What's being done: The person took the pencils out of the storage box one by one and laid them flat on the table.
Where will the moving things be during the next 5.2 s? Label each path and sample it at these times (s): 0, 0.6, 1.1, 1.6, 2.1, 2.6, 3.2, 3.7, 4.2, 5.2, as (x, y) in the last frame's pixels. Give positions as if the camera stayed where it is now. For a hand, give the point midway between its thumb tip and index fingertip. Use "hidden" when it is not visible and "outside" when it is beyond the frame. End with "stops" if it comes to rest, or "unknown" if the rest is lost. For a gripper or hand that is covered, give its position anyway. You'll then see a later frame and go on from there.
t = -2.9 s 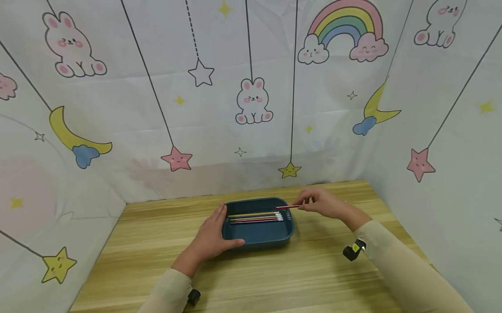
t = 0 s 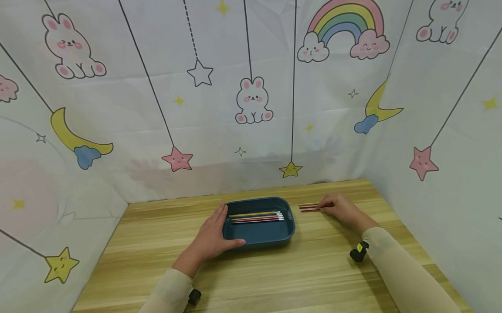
right hand: (312, 208) (311, 208) (311, 207) (310, 207) (303, 204) (286, 204) (259, 213) (250, 218) (247, 218) (247, 224)

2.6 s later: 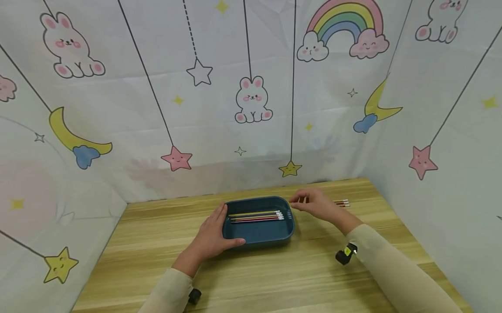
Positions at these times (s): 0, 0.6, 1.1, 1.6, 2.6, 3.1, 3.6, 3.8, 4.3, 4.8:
right hand: (285, 203) (259, 213) (249, 217) (247, 217) (247, 224) (246, 225) (246, 226) (247, 226) (246, 225) (245, 222)

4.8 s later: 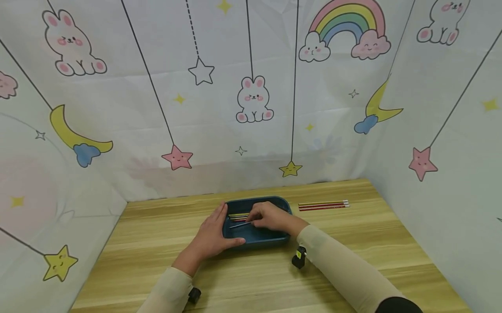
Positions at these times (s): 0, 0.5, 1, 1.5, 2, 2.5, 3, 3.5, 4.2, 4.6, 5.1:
dark blue striped pencil: (256, 221) (256, 217) (265, 211) (284, 205) (301, 201) (312, 200) (320, 201) (324, 201) (324, 206) (326, 209) (326, 211)
right hand: (245, 222) (247, 218) (256, 212) (275, 206) (292, 200) (303, 199) (310, 199) (315, 200) (314, 206) (313, 209) (313, 210)

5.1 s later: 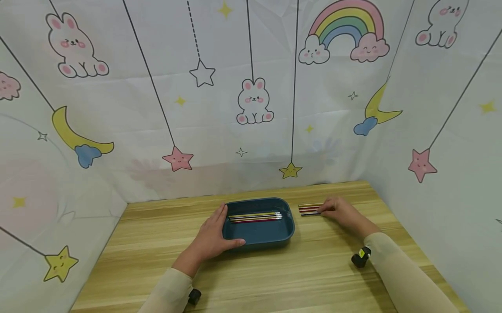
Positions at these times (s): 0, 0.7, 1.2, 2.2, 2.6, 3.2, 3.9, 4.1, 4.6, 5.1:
right hand: (313, 212) (312, 211) (313, 210) (287, 204) (272, 207) (255, 215) (248, 219) (248, 219) (247, 221) (246, 224)

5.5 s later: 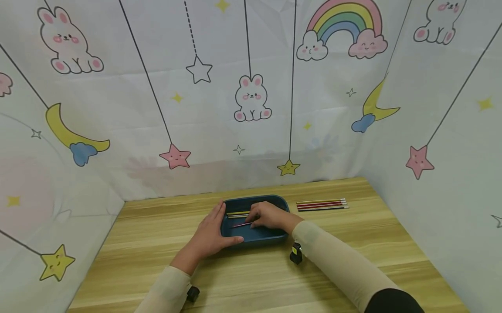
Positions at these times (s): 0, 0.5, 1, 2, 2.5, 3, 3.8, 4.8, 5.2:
red striped pencil: (256, 222) (256, 223) (256, 221) (255, 216) (265, 207) (284, 205) (305, 202) (321, 202) (322, 203)
right hand: (244, 223) (245, 223) (244, 222) (245, 216) (257, 207) (275, 205) (295, 202) (310, 202) (312, 203)

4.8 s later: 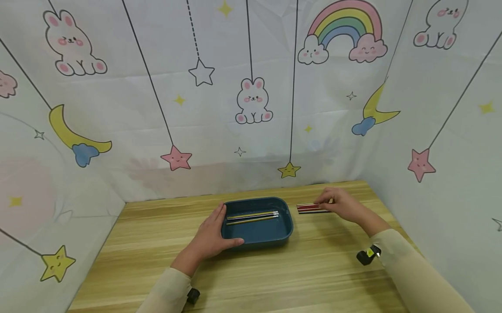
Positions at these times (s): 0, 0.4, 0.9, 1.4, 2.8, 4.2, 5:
right hand: (311, 204) (313, 206) (316, 210) (313, 212) (312, 212) (281, 207) (255, 213)

